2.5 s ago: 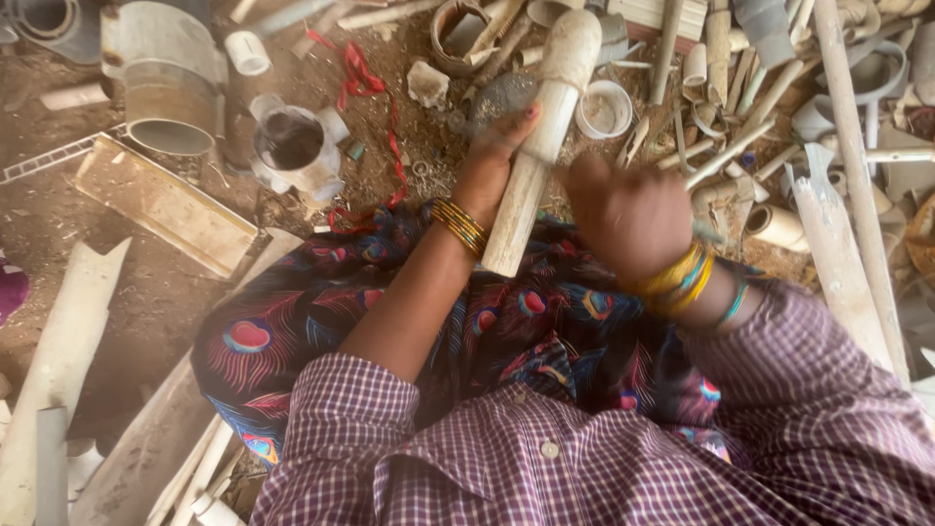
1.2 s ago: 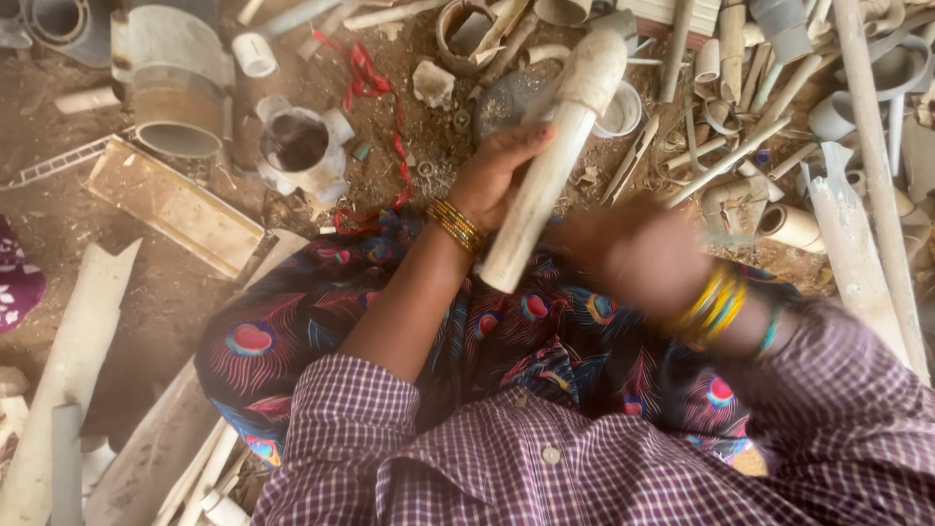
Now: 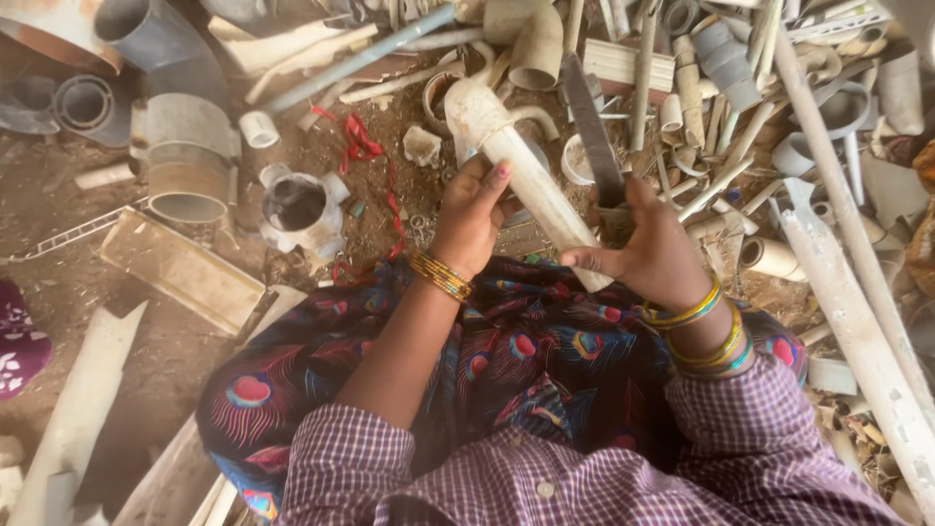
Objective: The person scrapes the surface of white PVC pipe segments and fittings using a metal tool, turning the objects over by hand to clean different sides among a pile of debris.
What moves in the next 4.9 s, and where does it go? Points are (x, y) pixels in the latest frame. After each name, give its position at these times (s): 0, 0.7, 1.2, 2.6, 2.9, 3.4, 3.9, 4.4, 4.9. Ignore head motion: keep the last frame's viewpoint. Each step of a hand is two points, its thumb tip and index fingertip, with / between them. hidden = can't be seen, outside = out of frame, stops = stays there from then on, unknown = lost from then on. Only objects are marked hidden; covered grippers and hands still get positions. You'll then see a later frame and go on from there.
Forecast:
white L-shaped PVC pipe with elbow joint: (519, 168) (497, 216) (506, 131) (494, 153) (496, 149) (507, 156) (504, 165) (506, 166) (477, 159)
metal knife with green-wrapped handle: (595, 139) (558, 169) hidden (503, 139) (493, 168) hidden hidden hidden (529, 115)
left hand: (503, 164)/(518, 159) (476, 222)/(472, 181) (482, 176)/(465, 132) (463, 184)/(452, 159) (458, 183)/(451, 159) (468, 192)/(463, 173) (465, 195)/(465, 173) (466, 200)/(460, 178) (445, 197)/(430, 174)
right hand: (571, 267)/(604, 205) (577, 247)/(569, 227) (545, 173)/(539, 162) (535, 171)/(539, 172) (530, 176)/(535, 165) (549, 169)/(549, 164) (533, 180)/(539, 174) (536, 182)/(534, 173) (533, 187)/(538, 181)

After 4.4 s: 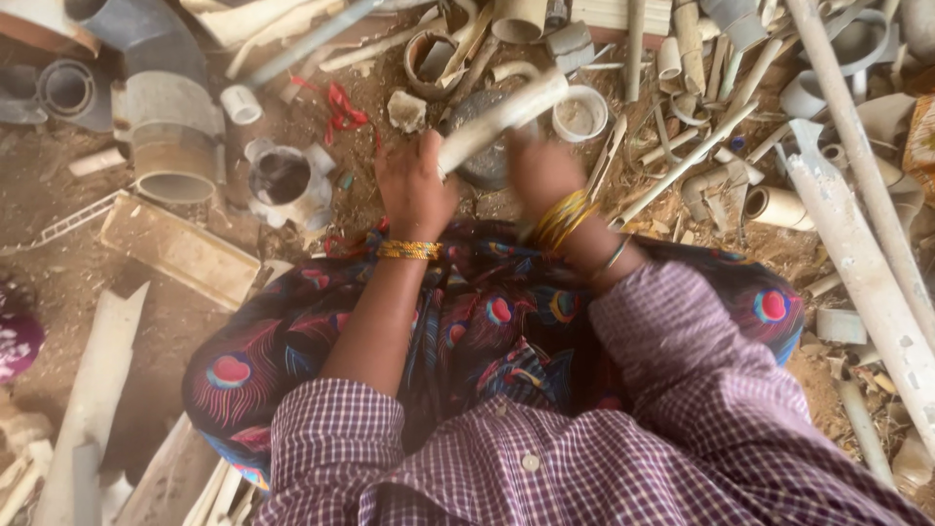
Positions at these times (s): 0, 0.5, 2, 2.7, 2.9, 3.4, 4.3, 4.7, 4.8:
white L-shaped PVC pipe with elbow joint: (485, 131) (456, 127) (446, 126) (460, 111) (471, 130) (477, 141) (494, 140) (498, 143) (497, 149)
metal knife with green-wrapped handle: hidden (511, 75) hidden hidden hidden hidden hidden hidden (571, 85)
left hand: (447, 171)/(437, 147) (425, 169)/(407, 146) (421, 166)/(403, 143) (430, 155)/(412, 133) (442, 170)/(421, 146) (452, 181)/(433, 163) (459, 177)/(446, 153) (466, 180)/(452, 159) (467, 180)/(455, 162)
right hand: (521, 148)/(519, 139) (519, 153)/(525, 147) (500, 159)/(505, 153) (512, 138)/(514, 138) (526, 163)/(529, 142) (532, 168)/(536, 161) (526, 194)/(527, 165) (542, 181)/(540, 164) (568, 148)/(570, 141)

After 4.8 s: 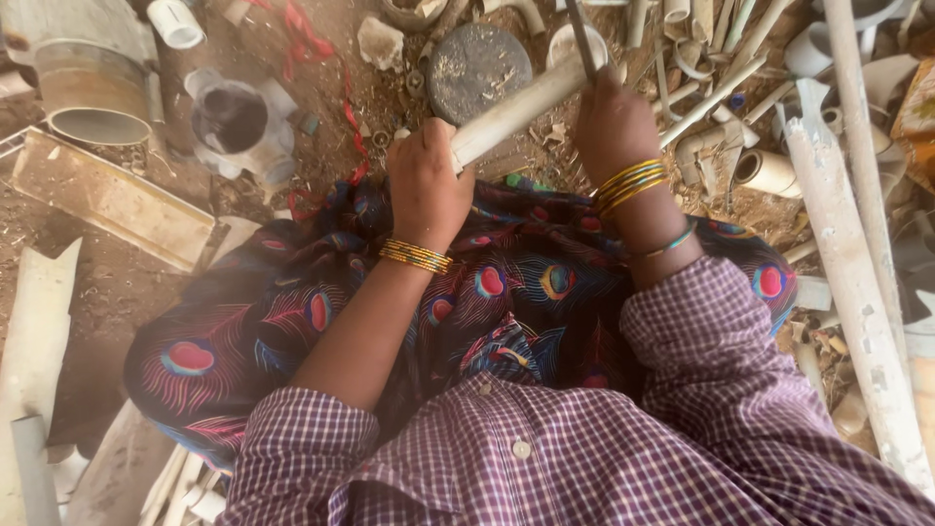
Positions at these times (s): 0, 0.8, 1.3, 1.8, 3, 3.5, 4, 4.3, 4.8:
white L-shaped PVC pipe with elbow joint: (500, 123) (504, 124) (505, 105) (472, 91) (440, 49) (442, 60) (454, 66) (463, 61) (456, 57)
metal knife with green-wrapped handle: (583, 47) hidden hidden hidden (426, 123) (424, 114) (421, 105) (418, 90) (537, 53)
left hand: (465, 157)/(453, 138) (473, 158)/(404, 78) (463, 148)/(422, 79) (432, 146)/(420, 103) (424, 124)/(390, 57) (427, 123)/(392, 72) (435, 124)/(400, 79) (439, 123)/(406, 74) (449, 119)/(408, 75)
right hand: (574, 120)/(577, 112) (564, 116)/(564, 108) (504, 157)/(516, 156) (544, 126)/(548, 115) (508, 119)/(503, 120) (536, 85)/(538, 76) (518, 119)/(512, 110) (525, 121)/(516, 109) (559, 93)/(547, 70)

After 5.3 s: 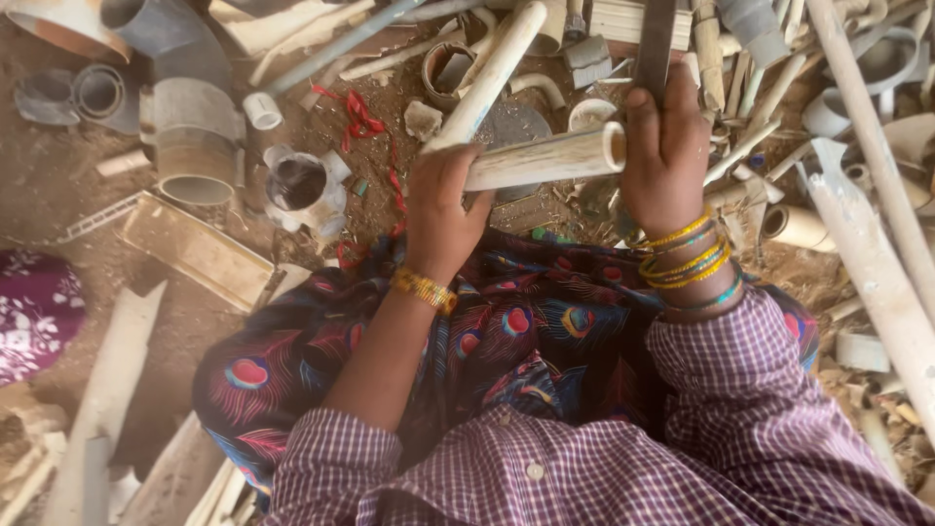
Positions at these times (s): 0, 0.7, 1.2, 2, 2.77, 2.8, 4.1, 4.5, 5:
white L-shaped PVC pipe with elbow joint: (497, 165) (515, 198) (510, 181) (496, 175) stops
metal knife with green-wrapped handle: (654, 51) (597, 114) (632, 84) hidden (486, 163) (482, 167) (535, 106) (546, 105) (544, 112)
left hand: (492, 183)/(479, 147) (514, 218)/(483, 156) (517, 208)/(498, 184) (482, 203)/(476, 193) (487, 203)/(478, 182) (487, 202)/(479, 179) (486, 206)/(473, 184) (479, 204)/(476, 199) (480, 204)/(476, 200)
right hand: (632, 89)/(625, 91) (560, 162)/(573, 142) (616, 103)/(608, 102) (543, 186)/(540, 169) (531, 181)/(531, 172) (523, 185)/(524, 175) (541, 158)/(547, 159) (558, 164)/(557, 155) (557, 184)/(558, 165)

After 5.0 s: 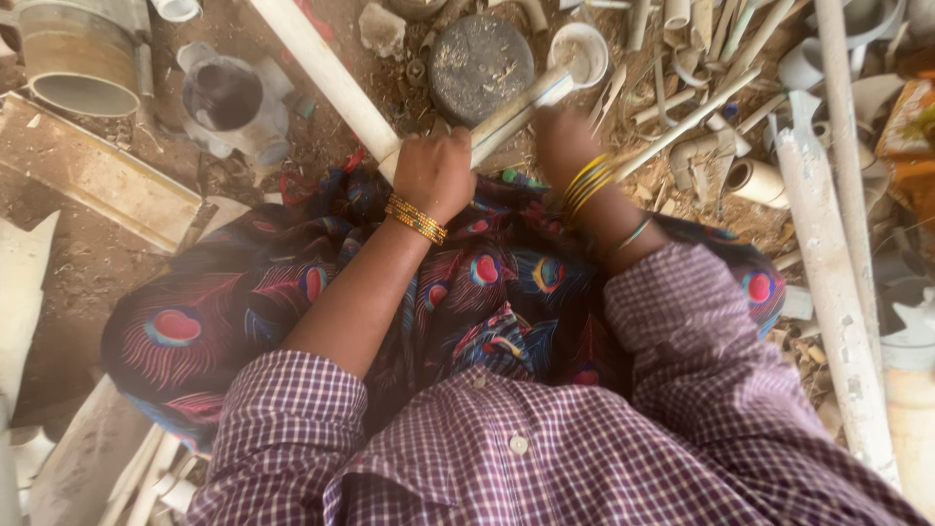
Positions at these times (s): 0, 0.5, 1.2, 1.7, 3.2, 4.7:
white L-shaped PVC pipe with elbow joint: (488, 131) (485, 127) (487, 119) (498, 134) (458, 121) (448, 111)
metal knife with green-wrapped handle: (538, 61) (476, 90) (505, 76) (604, 29) (450, 110) (505, 76)
left hand: (465, 159)/(461, 153) (471, 155)/(460, 138) (477, 151)/(465, 130) (501, 170)/(481, 127) (415, 99)/(368, 81) (431, 112)/(402, 80)
right hand: (545, 143)/(547, 123) (510, 124)/(517, 122) (532, 99)/(530, 95) (544, 70)/(547, 89) (490, 142)/(502, 135) (514, 149)/(512, 121)

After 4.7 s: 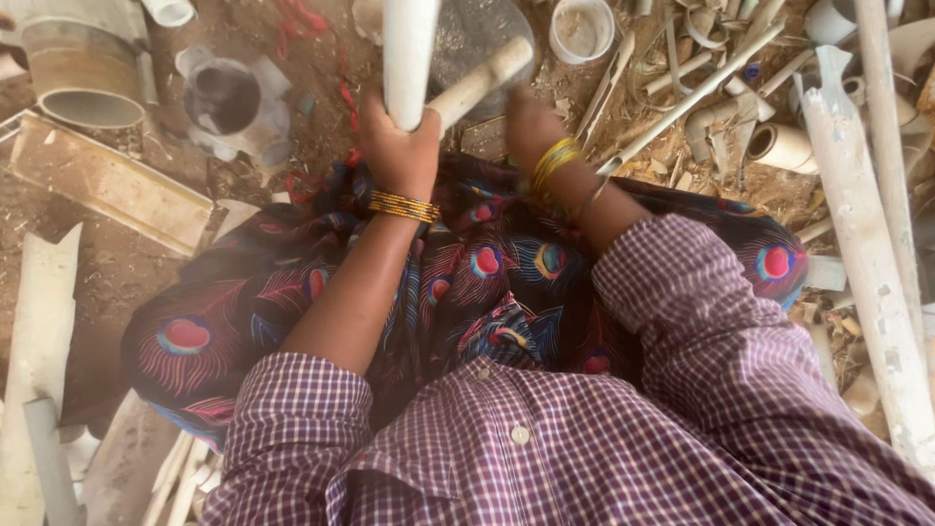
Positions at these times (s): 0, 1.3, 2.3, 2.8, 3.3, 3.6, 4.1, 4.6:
white L-shaped PVC pipe with elbow joint: (443, 108) (441, 114) (437, 106) (446, 106) (448, 107) (449, 112) (443, 110) (472, 113)
metal knife with green-wrapped handle: (504, 66) (493, 106) (480, 91) (460, 107) (440, 123) (447, 133) (511, 111) (591, 108)
left hand: (426, 110)/(395, 79) (426, 98)/(385, 76) (422, 99)/(335, 50) (424, 105)/(366, 33) (421, 108)/(384, 39) (424, 113)/(381, 48) (425, 109)/(389, 41) (442, 103)/(369, 49)
right hand: (516, 140)/(513, 112) (502, 173)/(508, 162) (489, 159)/(492, 150) (479, 164)/(489, 148) (469, 196)/(477, 158) (462, 179)/(477, 160) (496, 160)/(507, 150) (588, 53)/(573, 81)

